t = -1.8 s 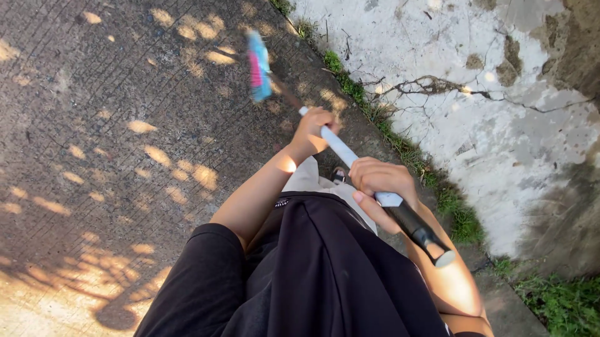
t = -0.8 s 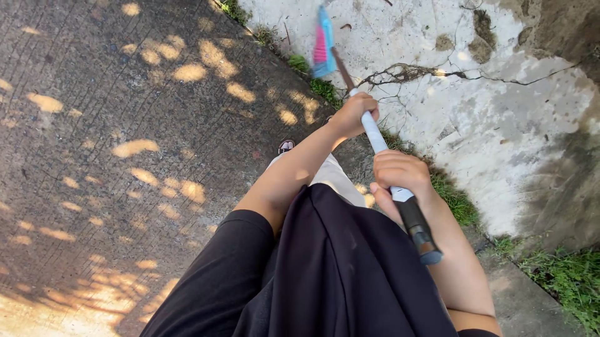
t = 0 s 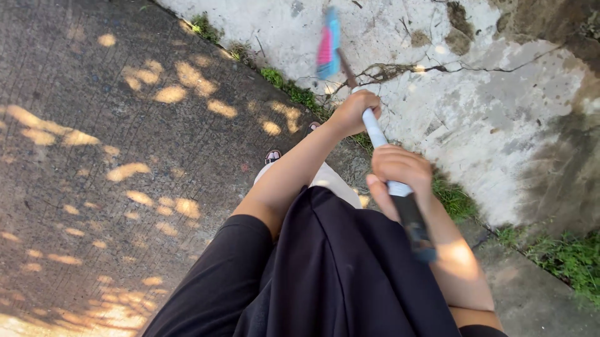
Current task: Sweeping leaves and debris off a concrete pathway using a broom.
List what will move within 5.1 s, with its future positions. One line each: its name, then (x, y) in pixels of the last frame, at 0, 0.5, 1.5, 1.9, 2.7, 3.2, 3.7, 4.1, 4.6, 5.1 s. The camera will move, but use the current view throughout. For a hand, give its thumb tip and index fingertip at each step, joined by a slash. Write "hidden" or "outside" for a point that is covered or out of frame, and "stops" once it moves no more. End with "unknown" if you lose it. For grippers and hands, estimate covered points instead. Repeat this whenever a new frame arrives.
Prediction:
broom with blue and pink head: (369, 119) (352, 102) outside outside outside outside outside outside outside outside
left hand: (380, 112)/(370, 117) (354, 99)/(354, 102) (399, 3)/(384, 9) outside outside outside outside outside outside outside
right hand: (367, 167)/(383, 187) (406, 162)/(422, 181) outside outside outside outside outside outside outside outside

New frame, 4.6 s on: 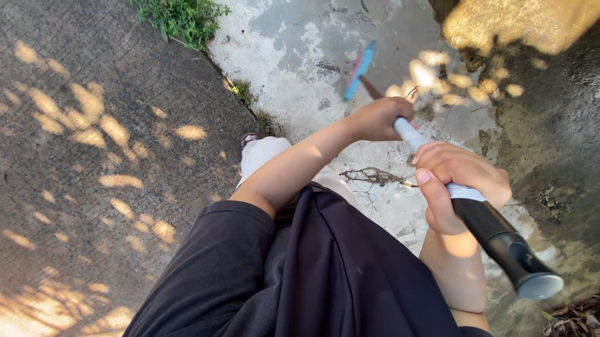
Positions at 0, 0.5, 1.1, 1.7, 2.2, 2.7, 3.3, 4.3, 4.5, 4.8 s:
broom with blue and pink head: (402, 126) (181, 91) (196, 108) (162, 99) (218, 105) (156, 100) (206, 127) (214, 115) (208, 113) (191, 95)
left hand: (413, 135)/(404, 125) (216, 102)/(215, 96) (235, 111)/(231, 109) (192, 103)/(190, 103) (256, 113)/(255, 110) (187, 103)/(184, 105) (243, 138)/(245, 133) (263, 117)/(254, 121) (265, 116)/(253, 118) (226, 93)/(222, 99)
right hand: (418, 163)/(433, 195) (159, 111)/(186, 132) (160, 127)/(175, 152) (150, 120)/(164, 137) (164, 116)/(177, 148) (150, 121)/(162, 139) (162, 154)/(175, 182) (136, 140)/(157, 168) (110, 159)/(142, 191) (150, 128)/(169, 150)

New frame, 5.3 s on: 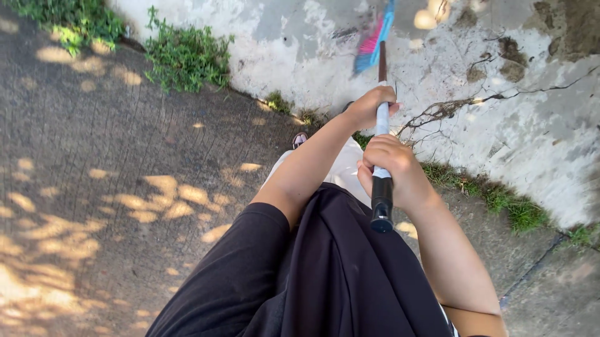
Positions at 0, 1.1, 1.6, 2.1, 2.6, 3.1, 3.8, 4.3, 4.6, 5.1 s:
broom with blue and pink head: (382, 112) (476, 17) outside outside (592, 22) outside outside outside outside outside
left hand: (400, 103)/(386, 110) (480, 45)/(460, 52) (357, 6)/(359, 1) outside (569, 51)/(552, 55) (599, 29)/(574, 31) (552, 35)/(543, 42) outside outside outside
right hand: (358, 156)/(376, 172) (430, 35)/(446, 47) outside outside (580, 5)/(596, 12) outside outside outside outside outside

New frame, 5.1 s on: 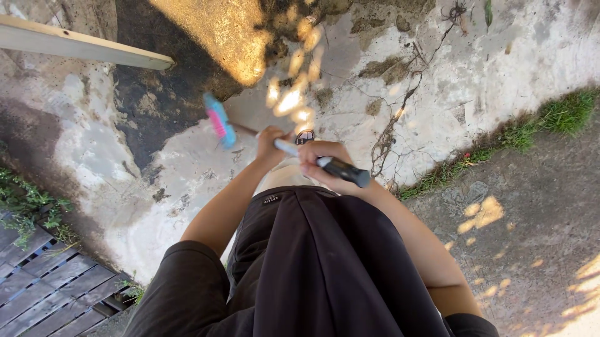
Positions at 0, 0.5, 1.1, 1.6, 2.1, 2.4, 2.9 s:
broom with blue and pink head: (281, 145) (390, 89) (326, 53) outside outside (324, 37) outside
left hand: (295, 133)/(286, 145) (409, 82)/(391, 95) (324, 63)/(319, 74) outside/(466, 5) (414, 28)/(412, 22) (320, 50)/(309, 60) outside
right hand: (298, 163)/(315, 171) (361, 145)/(383, 158) (384, 17)/(406, 32) outside outside outside/(394, 4) outside

